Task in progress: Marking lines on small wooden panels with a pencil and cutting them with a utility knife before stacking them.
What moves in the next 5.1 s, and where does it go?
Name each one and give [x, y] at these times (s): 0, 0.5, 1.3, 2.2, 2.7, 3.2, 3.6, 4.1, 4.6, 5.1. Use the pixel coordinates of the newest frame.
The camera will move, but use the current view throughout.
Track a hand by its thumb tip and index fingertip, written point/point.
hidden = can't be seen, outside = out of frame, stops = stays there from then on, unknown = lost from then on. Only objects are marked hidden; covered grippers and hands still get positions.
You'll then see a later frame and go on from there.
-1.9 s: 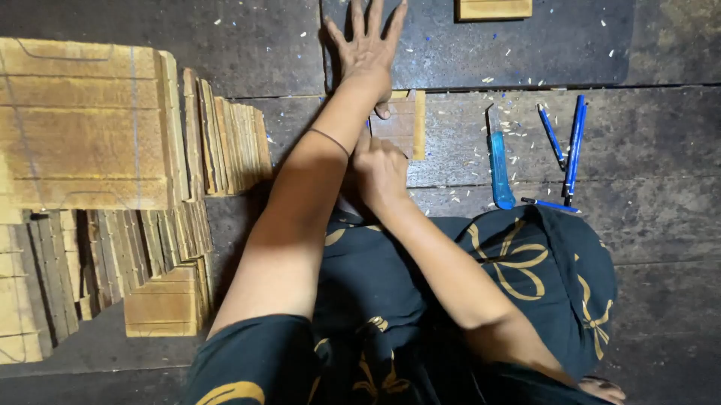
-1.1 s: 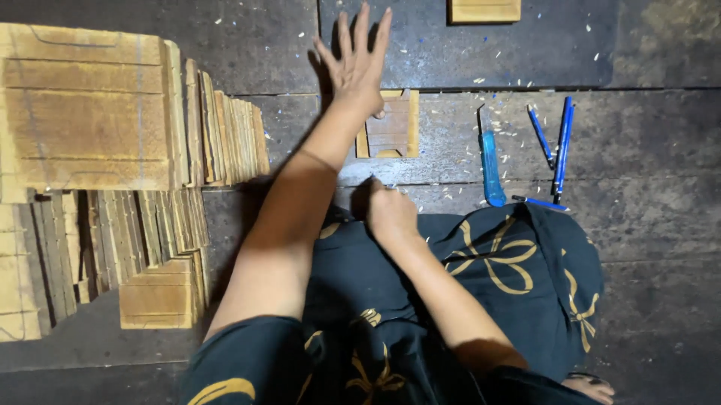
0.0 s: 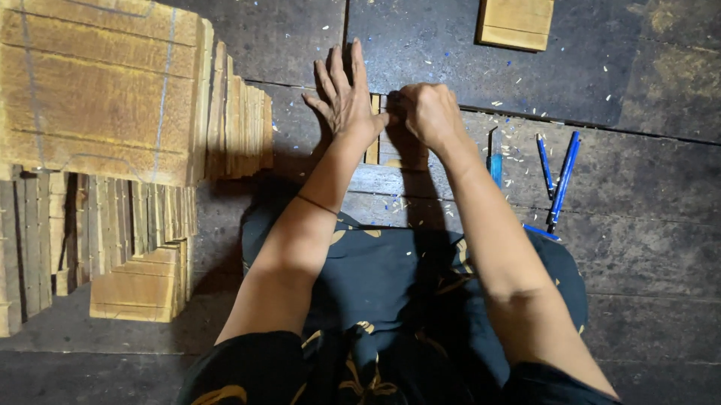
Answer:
short blue pencil: [399, 101] [398, 131] [397, 178] [395, 175] [407, 172] [445, 143] [484, 181] [488, 189] stops
brown notched template: [400, 137] [400, 137] [400, 137] [400, 137] [400, 137] [404, 133] [448, 172] stops
small yellow wooden panel: [398, 134] [398, 134] [398, 134] [398, 134] [398, 134] [398, 134] [397, 134] [395, 140] [259, 310] [133, 286]
left hand: [386, 119]/[352, 42] [392, 118]/[354, 40] [394, 149]/[388, 135] [397, 154]/[394, 128] [387, 151]/[397, 121] [386, 138]/[397, 124] [391, 143]/[375, 102] [421, 166]/[398, 102] [286, 365]/[221, 312] [181, 310]/[64, 281]
right hand: [418, 105]/[407, 111] [436, 92]/[431, 88] [403, 194]/[401, 176] [400, 187]/[399, 172] [409, 181]/[408, 177] [415, 163]/[437, 143] [424, 194]/[484, 180] [429, 195]/[485, 190] [437, 191]/[486, 193] [430, 193]/[483, 193]

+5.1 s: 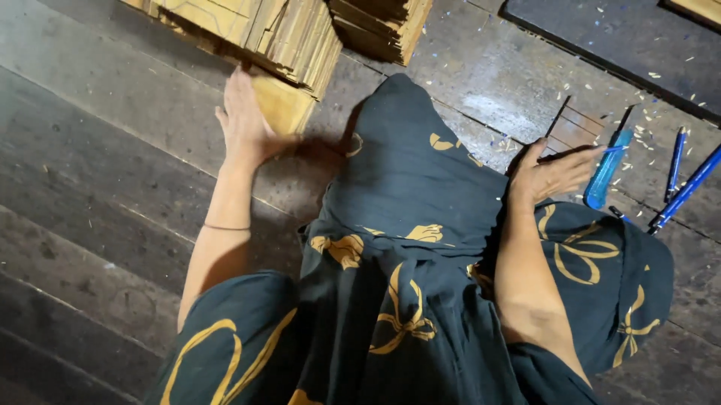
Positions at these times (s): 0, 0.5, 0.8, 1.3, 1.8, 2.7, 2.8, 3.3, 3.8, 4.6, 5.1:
short blue pencil: [614, 149] [616, 148] [615, 154] [610, 147] [625, 139] [624, 138] [620, 140] [623, 145] [624, 146] [587, 83] [570, 89]
brown notched template: [573, 130] [576, 131] [578, 134] [578, 131] [588, 126] [587, 124] [584, 130] [586, 131] [583, 130] [543, 72] [542, 72]
small yellow wooden panel: [699, 7] [699, 7] [699, 7] [699, 7] [699, 7] [603, 39] [546, 80] [525, 95] [543, 76] stops
left hand: [303, 140]/[239, 71] [217, 114]/[181, 120] [225, 138]/[249, 129] [290, 157]/[264, 161] [623, 21]/outside [583, 83]/outside [531, 115]/[584, 34] [503, 131]/[546, 74] [533, 110]/[552, 59] [509, 73]/[516, 61] [516, 73]/[523, 56]
right hand: [548, 137]/[606, 151] [551, 137]/[609, 149] [551, 141]/[609, 154] [543, 137]/[605, 146] [557, 133]/[619, 141] [559, 132]/[616, 139] [551, 136]/[618, 139] [549, 139]/[616, 144] [547, 138]/[616, 144] [512, 87]/[582, 82] [532, 107]/[568, 92]

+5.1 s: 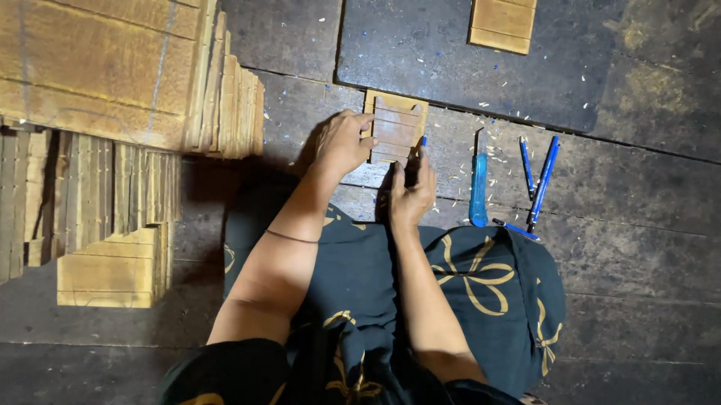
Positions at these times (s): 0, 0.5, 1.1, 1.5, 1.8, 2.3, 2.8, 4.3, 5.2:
short blue pencil: [424, 143] [427, 137] [431, 123] [428, 113] [414, 184] [431, 108] [430, 133] [381, 116] [375, 121]
left hand: [372, 139]/[373, 119] [377, 139]/[376, 113] [393, 155]/[396, 122] [394, 156]/[396, 123] [392, 154]/[395, 121] [390, 151]/[396, 122] [390, 153]/[395, 122] [386, 105]/[421, 13] [390, 107]/[423, 11]
right hand: [399, 164]/[422, 147] [403, 156]/[427, 142] [433, 138]/[438, 126] [437, 128]/[429, 119] [426, 193]/[418, 188] [442, 124]/[437, 113] [448, 150]/[437, 140] [366, 138]/[367, 138] [371, 143]/[370, 131]

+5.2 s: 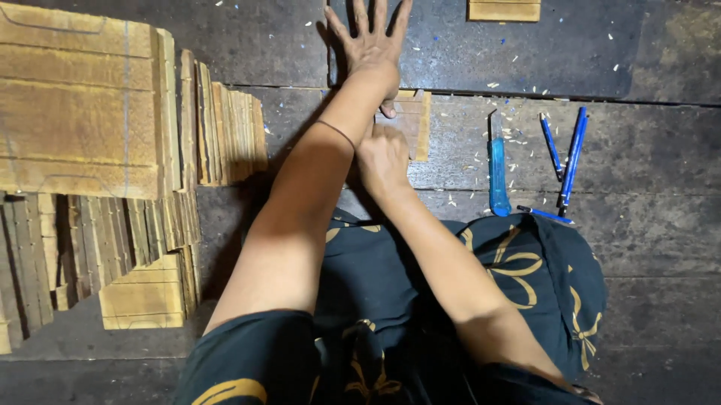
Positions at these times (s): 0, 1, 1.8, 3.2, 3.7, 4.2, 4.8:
short blue pencil: [373, 121] [433, 119] [388, 92] [392, 164] [370, 190] [393, 165] [409, 166]
left hand: [386, 105]/outside [386, 132]/[396, 122] [381, 136]/[391, 138] [379, 143]/[394, 134] [372, 146]/[392, 122] [368, 149]/[394, 124] [366, 148]/[396, 125]
right hand: [372, 145]/[369, 133] [445, 123]/[441, 119] [398, 93]/[394, 96] [398, 185]/[396, 167] [381, 208]/[374, 199] [397, 175]/[397, 168] [412, 177]/[414, 181]

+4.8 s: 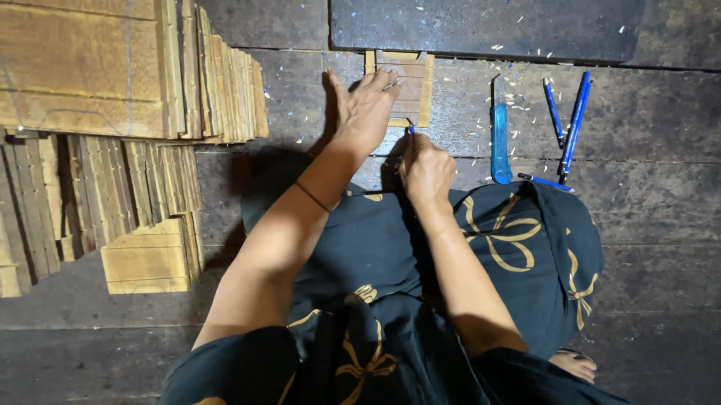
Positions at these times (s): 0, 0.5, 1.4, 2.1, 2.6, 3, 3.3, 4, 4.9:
short blue pencil: [411, 132] [431, 66] hidden hidden [457, 80] [500, 130] [492, 134] [493, 135] [502, 128]
brown notched template: [402, 88] [402, 88] [402, 88] [402, 88] [416, 93] [460, 138] [453, 135] [455, 135] [466, 132]
small yellow wooden panel: [399, 89] [399, 89] [399, 89] [399, 89] [399, 89] [399, 94] [400, 115] [145, 264] [141, 260]
left hand: [367, 113]/[398, 89] [383, 102]/[399, 96] [381, 72]/[423, 6] [366, 34]/outside [361, 86]/[339, 41] [433, 120]/[390, 63] [423, 154]/[381, 82] [183, 289]/[57, 274] [222, 259]/[160, 254]
right hand: [414, 142]/[416, 147] [437, 75]/[433, 69] [375, 132]/[371, 120] [385, 184]/[383, 174] [395, 119]/[452, 83] [432, 149]/[495, 135] [431, 146]/[495, 138] stops

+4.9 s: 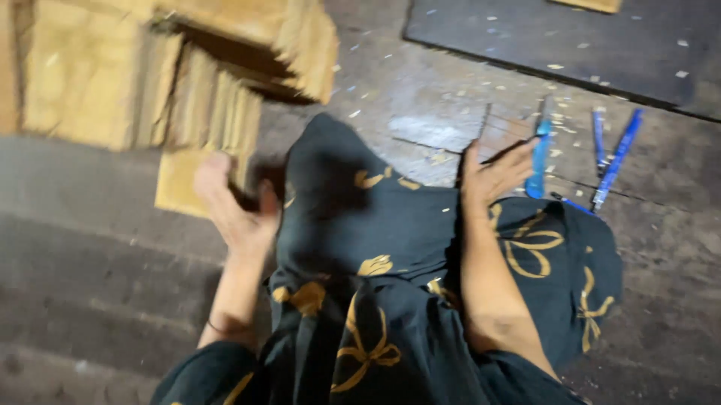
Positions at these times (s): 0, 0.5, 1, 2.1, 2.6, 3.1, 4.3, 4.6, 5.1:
short blue pencil: [541, 137] [552, 129] [547, 131] [546, 136] [542, 137] [486, 97] [476, 91] [485, 92] [480, 74]
brown notched template: [506, 135] [511, 130] [509, 132] [507, 136] [504, 136] [444, 102] [448, 84] stops
small yellow wooden panel: [588, 3] [588, 3] hidden [453, 94] [459, 88] [445, 86] stops
left hand: [267, 181]/[223, 156] [520, 35]/outside unknown
right hand: [472, 142]/[535, 141] [484, 138]/[545, 136] [484, 137]/[545, 134] [479, 144]/[541, 138] [476, 143]/[539, 138] [423, 119]/[482, 100] [454, 112]/[476, 95] [485, 104]/[494, 91] [485, 92]/[478, 82]

